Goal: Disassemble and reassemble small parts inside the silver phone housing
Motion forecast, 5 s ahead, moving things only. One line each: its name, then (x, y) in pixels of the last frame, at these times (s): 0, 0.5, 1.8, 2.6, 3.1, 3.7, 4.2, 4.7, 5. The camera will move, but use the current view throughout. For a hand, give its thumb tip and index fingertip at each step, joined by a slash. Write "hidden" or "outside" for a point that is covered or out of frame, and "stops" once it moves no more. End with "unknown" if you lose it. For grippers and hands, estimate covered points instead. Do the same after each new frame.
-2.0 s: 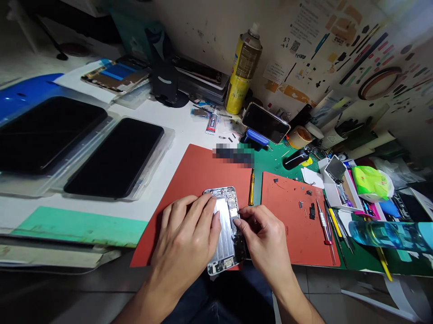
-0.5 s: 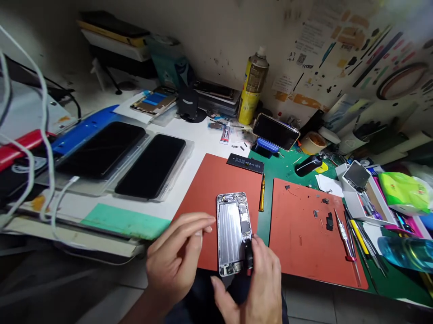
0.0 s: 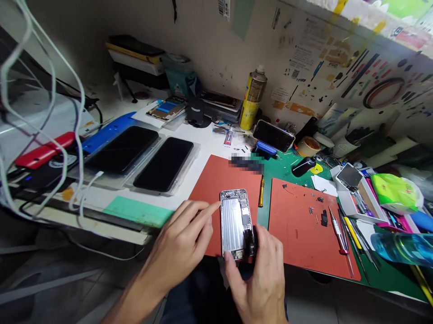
left hand: (208, 218)/(223, 203) (216, 206)/(229, 194) (217, 208)/(226, 199) (217, 206)/(229, 195) (218, 205)/(229, 194) (216, 204)/(229, 193) (226, 216)/(240, 202) (228, 225)/(246, 208) (228, 227)/(249, 212)
right hand: (230, 252)/(256, 224) (245, 233)/(261, 214) (229, 188)/(222, 192) (256, 188)/(253, 192) unknown

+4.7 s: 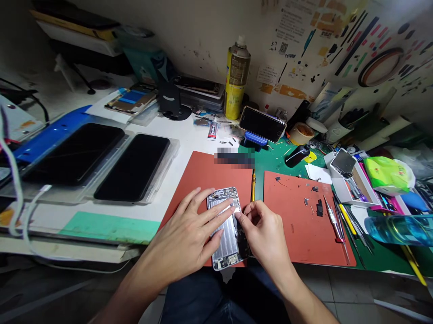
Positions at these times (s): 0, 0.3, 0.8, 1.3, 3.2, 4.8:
gold screwdriver: (253, 186) (253, 186) (253, 186) (253, 186) (253, 182) (317, 183)
left hand: (218, 229)/(236, 208) (218, 231)/(240, 212) (215, 231)/(239, 217) (195, 218)/(196, 232) (216, 224)/(211, 219) unknown
right hand: (239, 209)/(244, 219) (262, 217)/(263, 228) (264, 227)/(263, 237) (263, 229)/(263, 240) (255, 195)/(252, 198) (316, 181)/(319, 176)

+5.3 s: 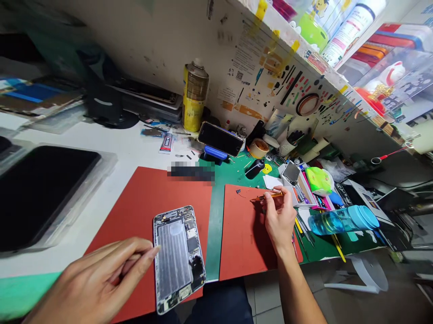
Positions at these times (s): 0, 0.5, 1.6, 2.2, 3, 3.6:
gold screwdriver: (269, 196) (286, 195) (234, 196) (188, 209) (188, 210) (192, 205)
left hand: (155, 256)/(152, 256) (152, 258)/(148, 256) (150, 251)/(160, 250) (149, 251)/(162, 243) stops
right hand: (269, 193)/(273, 189) (281, 191)/(284, 182) (223, 203)/(224, 209) (181, 213)/(180, 221) (181, 214)/(178, 222) (184, 208)/(184, 217)

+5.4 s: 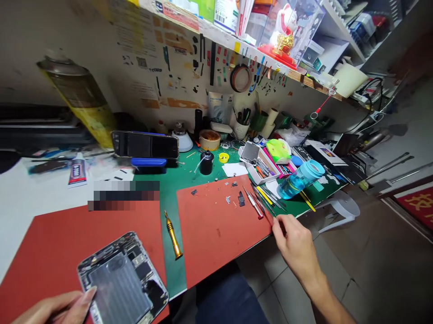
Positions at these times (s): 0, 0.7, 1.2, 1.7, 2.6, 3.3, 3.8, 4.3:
silver phone housing: (122, 284) (122, 284) (122, 284) (115, 304) (119, 302) (119, 300) (118, 301) (122, 300)
metal tweezers: (265, 209) (269, 171) (102, 216) (99, 227) (114, 224) (115, 223) (117, 220) (123, 218)
right hand: (276, 219)/(273, 225) (257, 174)/(258, 175) (90, 227)/(101, 222) (94, 235)/(100, 228) (111, 230)/(115, 226) (111, 230)/(113, 226) (111, 224)/(121, 222) (114, 215)/(135, 215)

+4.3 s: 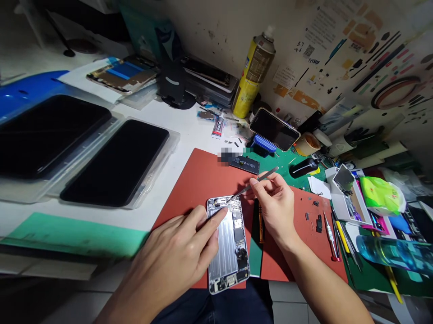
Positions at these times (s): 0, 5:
metal tweezers: (253, 184) (312, 254)
silver screwdriver with red cap: (330, 236) (335, 227)
right hand: (252, 178)/(259, 186) (339, 222)/(339, 222)

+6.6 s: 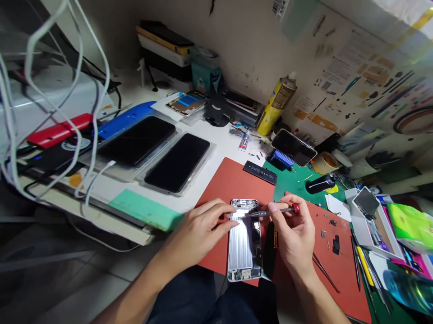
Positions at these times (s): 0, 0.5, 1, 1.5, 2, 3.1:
left hand: (233, 220)/(236, 216) (233, 220)/(235, 219) (233, 220)/(232, 225) (233, 221)/(233, 225) stops
right hand: (272, 204)/(281, 201) (268, 210)/(275, 204) (269, 215)/(277, 208) stops

